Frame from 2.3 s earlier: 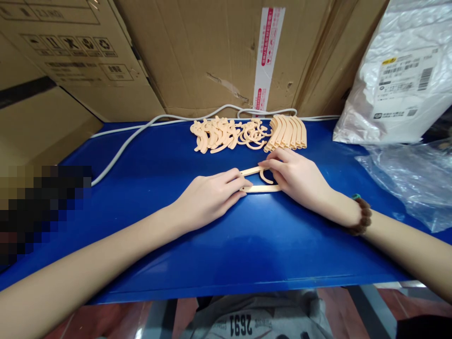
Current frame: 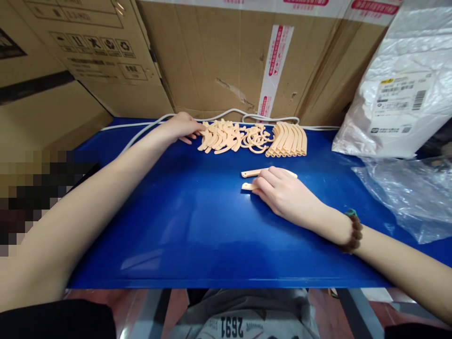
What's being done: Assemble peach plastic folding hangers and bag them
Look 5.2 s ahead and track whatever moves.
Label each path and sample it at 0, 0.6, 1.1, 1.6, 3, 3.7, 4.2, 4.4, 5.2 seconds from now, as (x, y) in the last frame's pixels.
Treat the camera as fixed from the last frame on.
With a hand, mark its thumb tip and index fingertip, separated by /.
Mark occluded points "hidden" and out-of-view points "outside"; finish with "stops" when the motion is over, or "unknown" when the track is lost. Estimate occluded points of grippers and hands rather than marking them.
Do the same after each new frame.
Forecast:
peach folding hanger body with hook: (268, 179) (278, 172) (276, 176) (272, 181) (270, 178) (270, 177) (272, 177) (272, 176) (277, 170)
small peach hanger arm extension: hidden (197, 127) (225, 147) (227, 161) (236, 178) stops
right hand: (253, 190)/(255, 189) (255, 192)/(254, 186) (252, 199)/(252, 190) (249, 207)/(251, 200) (249, 198)/(254, 194) (251, 196)/(245, 188) (253, 193)/(247, 187) (252, 194)/(248, 188) (256, 188)/(251, 180)

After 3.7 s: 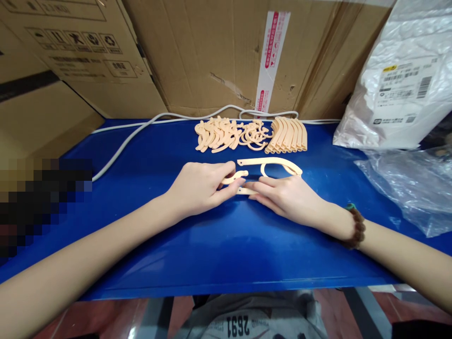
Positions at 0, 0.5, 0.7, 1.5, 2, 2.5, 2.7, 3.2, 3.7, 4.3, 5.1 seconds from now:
peach folding hanger body with hook: (270, 174) (273, 174) (273, 174) (278, 167) (278, 167) (279, 166) (277, 168) (276, 168) (275, 170) stops
small peach hanger arm extension: (234, 176) (234, 176) (234, 178) (236, 177) (237, 178) (237, 181) stops
left hand: (241, 178)/(226, 184) (242, 179)/(223, 187) (239, 179)/(222, 188) (241, 178)/(228, 189) (241, 181)/(236, 190) (246, 191)/(236, 190) (247, 191)/(230, 193) (244, 190)/(232, 191) (246, 191)/(227, 189) stops
right hand: (252, 195)/(245, 187) (254, 192)/(247, 186) (253, 193)/(248, 187) (256, 187)/(251, 178) (257, 189)/(252, 180) (256, 188)/(258, 184) (255, 191)/(260, 188) (255, 191)/(257, 186) (256, 192)/(258, 190) stops

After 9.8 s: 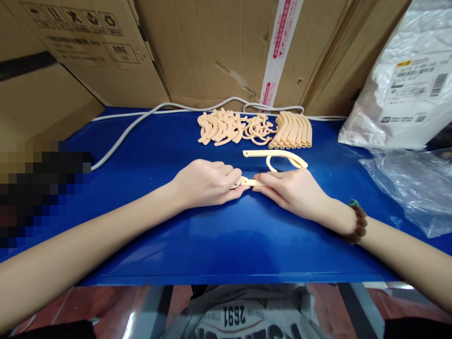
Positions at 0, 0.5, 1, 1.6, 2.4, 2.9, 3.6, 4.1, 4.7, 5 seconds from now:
small peach hanger arm extension: (238, 182) (237, 181) (235, 182) (235, 185) (236, 186) hidden hidden hidden (213, 179) (219, 169)
left hand: (246, 184)/(226, 184) (246, 183)/(226, 183) (247, 189)/(226, 184) (248, 193)/(228, 187) (248, 191)/(229, 186) (250, 184)/(243, 180) (253, 192)/(250, 184) (249, 186)/(247, 180) (235, 195)/(232, 199) (236, 195)/(241, 197)
right hand: (256, 187)/(259, 186) (255, 186)/(258, 186) (255, 186)/(259, 186) (257, 186)/(257, 183) (256, 188)/(255, 185) (256, 191)/(258, 181) (272, 173)/(269, 179) (280, 153)/(275, 158) (278, 157)/(270, 152) (278, 157)/(269, 148)

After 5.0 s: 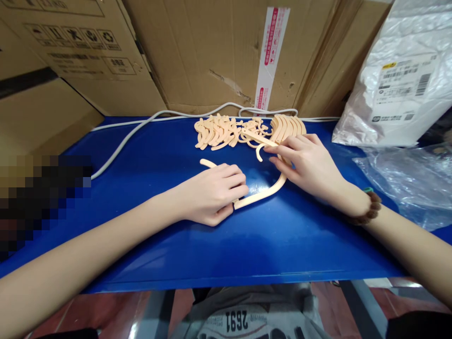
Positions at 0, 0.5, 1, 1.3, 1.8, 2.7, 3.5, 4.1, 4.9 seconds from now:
small peach hanger arm extension: (215, 172) (246, 171) (250, 172) (253, 173) (252, 173) (255, 171) (248, 163) (241, 175) (243, 178)
left hand: (233, 197)/(238, 199) (239, 187)/(242, 190) (238, 185)/(241, 188) (240, 186)/(241, 189) (239, 185)/(241, 188) (236, 181)/(239, 178) (237, 181)/(237, 174) (239, 181)/(239, 181) (241, 186)/(242, 182)
right hand: (272, 159)/(264, 150) (274, 156)/(268, 149) (274, 157)/(269, 152) (275, 156)/(269, 152) (277, 155)/(274, 152) (276, 161)/(274, 159) (277, 158)/(275, 156) (275, 161)/(274, 159) (272, 165)/(272, 165)

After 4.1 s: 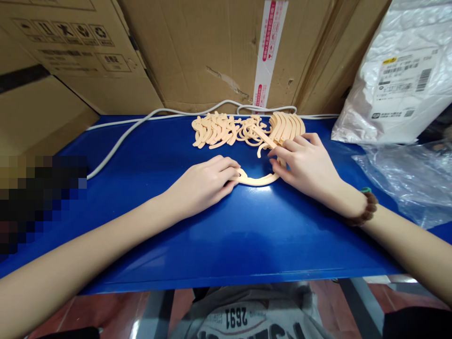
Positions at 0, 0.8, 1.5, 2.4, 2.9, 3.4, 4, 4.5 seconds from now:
peach folding hanger body with hook: (267, 161) (265, 165) (263, 169) (257, 175) (248, 182) (242, 191) (234, 194) (231, 182)
left hand: (237, 180)/(238, 180) (239, 184)/(241, 181) (238, 184)/(239, 183) (238, 179)/(238, 178) (231, 171)/(218, 175) (240, 184)/(224, 178) (237, 187)/(235, 179) (232, 173)/(237, 166)
right hand: (274, 159)/(273, 158) (271, 163)/(271, 163) (267, 167)/(269, 167) (261, 177)/(267, 175) (252, 191)/(262, 186) (253, 202)/(254, 199) (250, 204)/(243, 197) (256, 185)/(259, 184)

